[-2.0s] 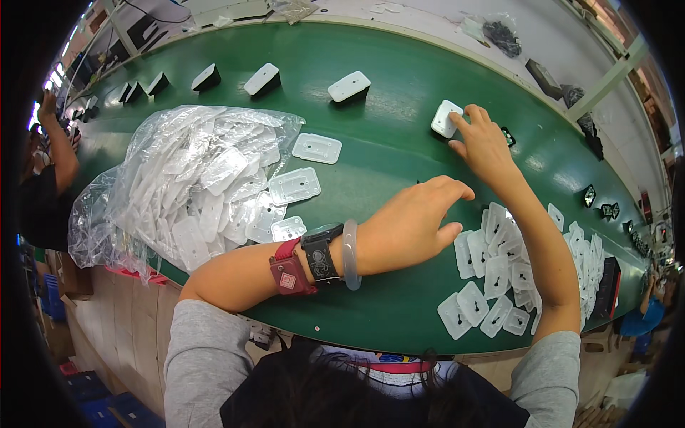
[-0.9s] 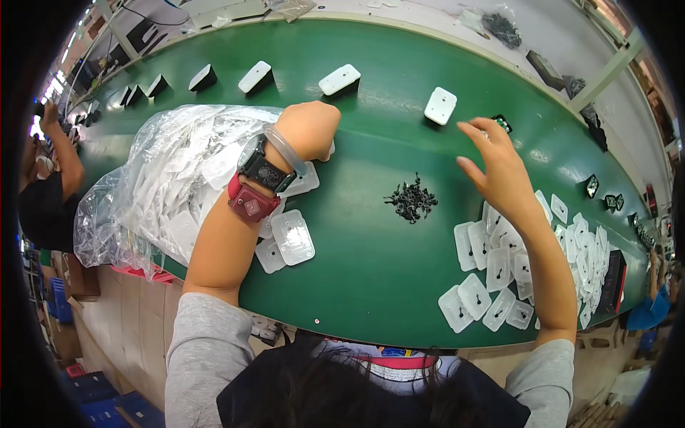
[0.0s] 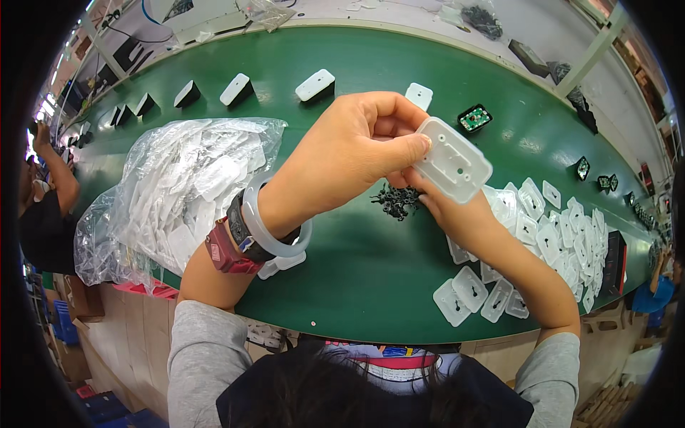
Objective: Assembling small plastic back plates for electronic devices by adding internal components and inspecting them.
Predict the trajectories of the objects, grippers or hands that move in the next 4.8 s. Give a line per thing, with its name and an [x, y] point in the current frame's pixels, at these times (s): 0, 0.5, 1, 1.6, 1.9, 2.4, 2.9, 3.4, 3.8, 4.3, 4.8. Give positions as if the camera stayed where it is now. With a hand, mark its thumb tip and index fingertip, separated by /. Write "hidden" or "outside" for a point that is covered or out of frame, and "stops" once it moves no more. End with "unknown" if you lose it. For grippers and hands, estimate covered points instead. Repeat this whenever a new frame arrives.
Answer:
translucent white back plate: [453, 160] [461, 147] [454, 139] [449, 148] [447, 152] [446, 156] [443, 156] [447, 166] [446, 171] [450, 152] [447, 164]
small black plastic button: hidden hidden hidden [479, 145] [458, 152] [453, 158] [453, 157] [450, 165] [449, 171] [462, 150] [458, 169]
left hand: [427, 148]/[426, 141] [434, 150]/[426, 139] [430, 155]/[422, 139] [431, 168]/[432, 140] [430, 171]/[435, 145] [425, 171]/[432, 154] [422, 171]/[430, 150] [423, 183]/[433, 160] [421, 188]/[434, 164] [414, 146]/[435, 144] [416, 155]/[419, 155]
right hand: [425, 193]/[425, 186] [422, 198]/[426, 197] [447, 200]/[451, 201] [488, 164]/[491, 151] [473, 163]/[470, 154] [468, 167]/[464, 159] [471, 163]/[469, 143] [457, 172]/[451, 167] [452, 177]/[453, 172] [459, 190]/[454, 126] [469, 191]/[455, 134]

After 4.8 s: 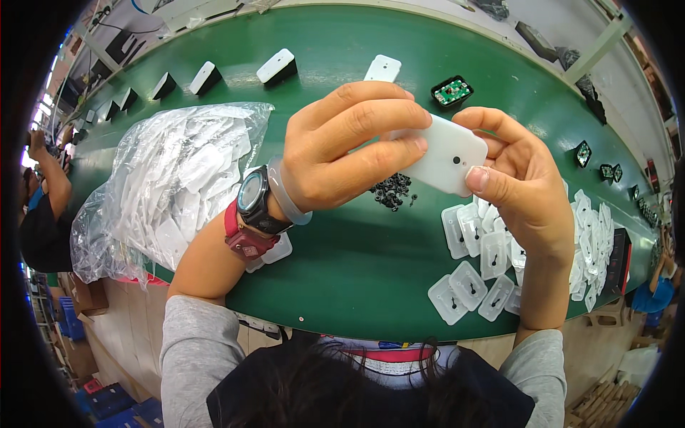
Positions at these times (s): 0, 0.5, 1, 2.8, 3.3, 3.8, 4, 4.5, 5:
translucent white back plate: [442, 154] [430, 145] [437, 155] [434, 87] [435, 86] [433, 83] [430, 83] [422, 86] [403, 79]
black housing with green circuit board: [452, 92] [452, 92] [452, 92] [452, 92] [437, 96] [434, 93] [432, 95] [424, 97] [405, 92]
left hand: [407, 142]/[410, 142] [395, 136]/[407, 139] [406, 150]/[415, 149] [427, 226]/[429, 221] [425, 222]/[426, 219] unknown
right hand: [469, 186]/[454, 118] [451, 186]/[454, 113] [442, 171]/[433, 119] [455, 98]/[432, 63] [448, 97]/[429, 78] [439, 97]/[432, 76] [445, 95]/[438, 72] [453, 103]/[442, 86] [303, 183]/[271, 148]

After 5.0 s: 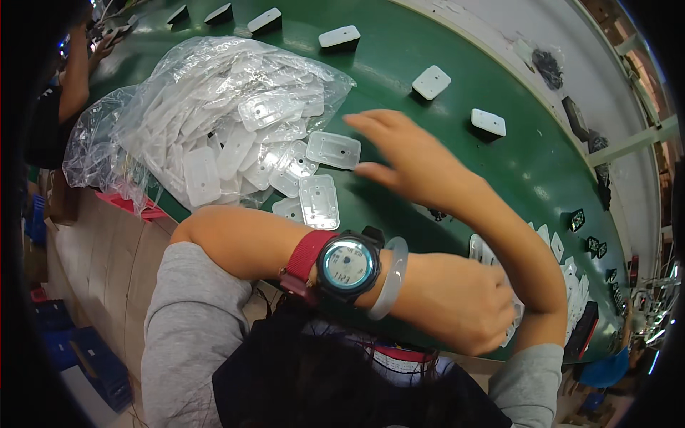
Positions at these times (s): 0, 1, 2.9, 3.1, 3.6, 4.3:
translucent white back plate: [333, 150] [505, 216] [505, 76] [509, 107] [513, 179] [514, 193]
small black plastic button: hidden hidden hidden hidden [554, 191] [530, 199]
left hand: [487, 318]/[481, 315] [518, 200]/[509, 187] [501, 71]/[494, 58] [506, 103]/[499, 89] [512, 173]/[507, 155] [510, 187]/[508, 173]
right hand: [368, 166]/[354, 121] [511, 236]/[511, 223] [470, 212]/[466, 203] [488, 204]/[486, 194] [553, 212]/[554, 203] [526, 214]/[526, 210]

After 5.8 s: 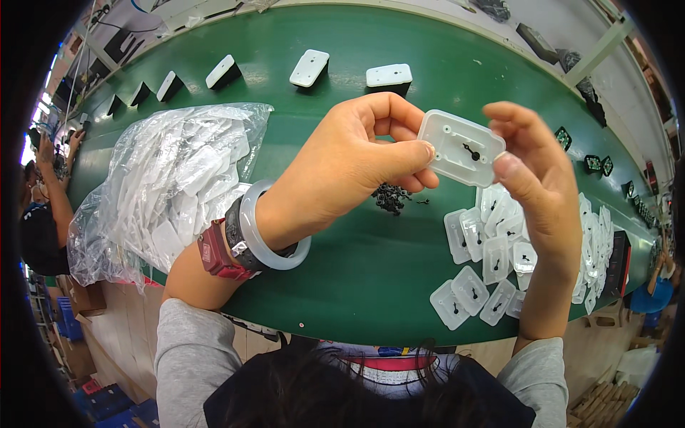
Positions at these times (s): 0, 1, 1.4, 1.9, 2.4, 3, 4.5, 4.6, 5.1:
translucent white back plate: [461, 149] [467, 160] [469, 168] [468, 156] [475, 140] [377, 29] [463, 108] [462, 114] [436, 106]
small black plastic button: [472, 152] [472, 159] [473, 167] [484, 145] [487, 132] [380, 14] [465, 93] [465, 97] [438, 91]
left hand: [431, 157]/[425, 137] [432, 171]/[430, 148] [434, 181]/[433, 156] [417, 174]/[435, 181] [439, 185]/[449, 137] [367, 62]/[356, 47] [433, 149]/[422, 69] [434, 151]/[421, 74] [418, 129]/[414, 94]
right hand: [487, 163]/[482, 128] [472, 166]/[465, 164] [470, 173]/[469, 171] [501, 178]/[483, 114] [500, 164]/[492, 106] [500, 169]/[496, 115] [482, 209]/[470, 191] [486, 208]/[478, 195] [479, 191]/[474, 180]

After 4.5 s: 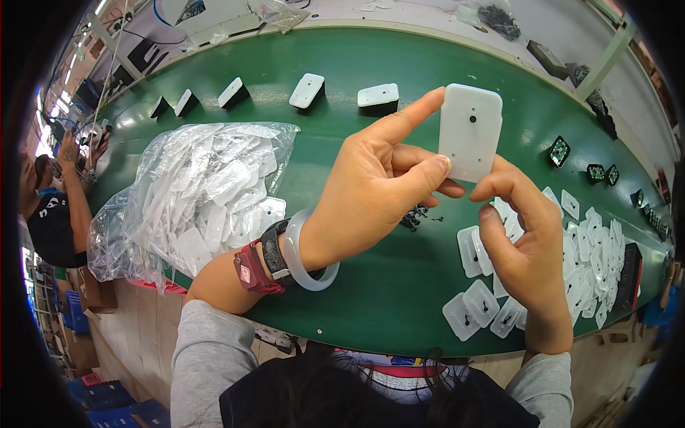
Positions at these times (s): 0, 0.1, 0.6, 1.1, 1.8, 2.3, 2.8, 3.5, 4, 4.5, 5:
translucent white back plate: [470, 133] [470, 138] [448, 130] [413, 111] [453, 131] [474, 165] [471, 166] [470, 171] [471, 171] [468, 178] [471, 180]
black housing with green circuit board: [559, 152] [559, 152] [559, 152] [559, 152] [539, 142] [457, 152] [455, 148] [452, 155] [453, 156] [453, 163] [462, 162]
small black plastic button: [472, 119] [472, 123] [450, 116] [413, 100] [456, 118] [478, 152] [480, 158] [481, 162] [477, 159] [474, 172] [472, 167]
left hand: [443, 170]/[435, 97] [444, 171]/[434, 102] [432, 152]/[428, 119] [399, 130]/[396, 121] [433, 142]/[433, 144] [452, 177]/[448, 180] [448, 184]/[443, 184] [452, 190]/[452, 130] [452, 190]/[458, 128] [452, 194]/[465, 137] [456, 201]/[470, 142]
right hand: [488, 223]/[477, 207] [492, 223]/[484, 210] [486, 207]/[481, 197] [469, 215]/[466, 195] [532, 155]/[542, 122] [452, 192]/[486, 110] [457, 199]/[477, 120] [452, 201]/[479, 120] [489, 174]/[475, 132] [479, 179]/[471, 139] [475, 182]/[474, 140]

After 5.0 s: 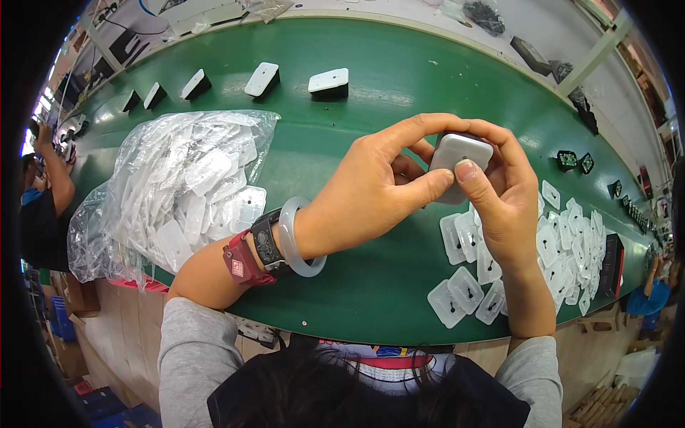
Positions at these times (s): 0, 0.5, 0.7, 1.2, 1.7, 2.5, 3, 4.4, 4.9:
translucent white back plate: [458, 166] [450, 162] [450, 163] [438, 128] [407, 94] [398, 93] stops
black housing with green circuit board: [449, 148] [444, 157] [442, 157] [437, 134] [411, 106] [397, 104] stops
left hand: [441, 187]/[456, 130] [438, 174]/[446, 124] [437, 171]/[444, 125] [423, 146]/[431, 83] [447, 233]/[479, 213] [442, 275]/[461, 268] [437, 290]/[461, 280] [94, 166]/[199, 13] [180, 66]/[193, 39]
right hand: [461, 169]/[460, 128] [471, 166]/[456, 125] [465, 169]/[455, 126] [446, 127]/[442, 107] [412, 86]/[420, 93] [440, 188]/[435, 160] [522, 127]/[517, 103] [361, 253]/[358, 248] [356, 254]/[353, 250]

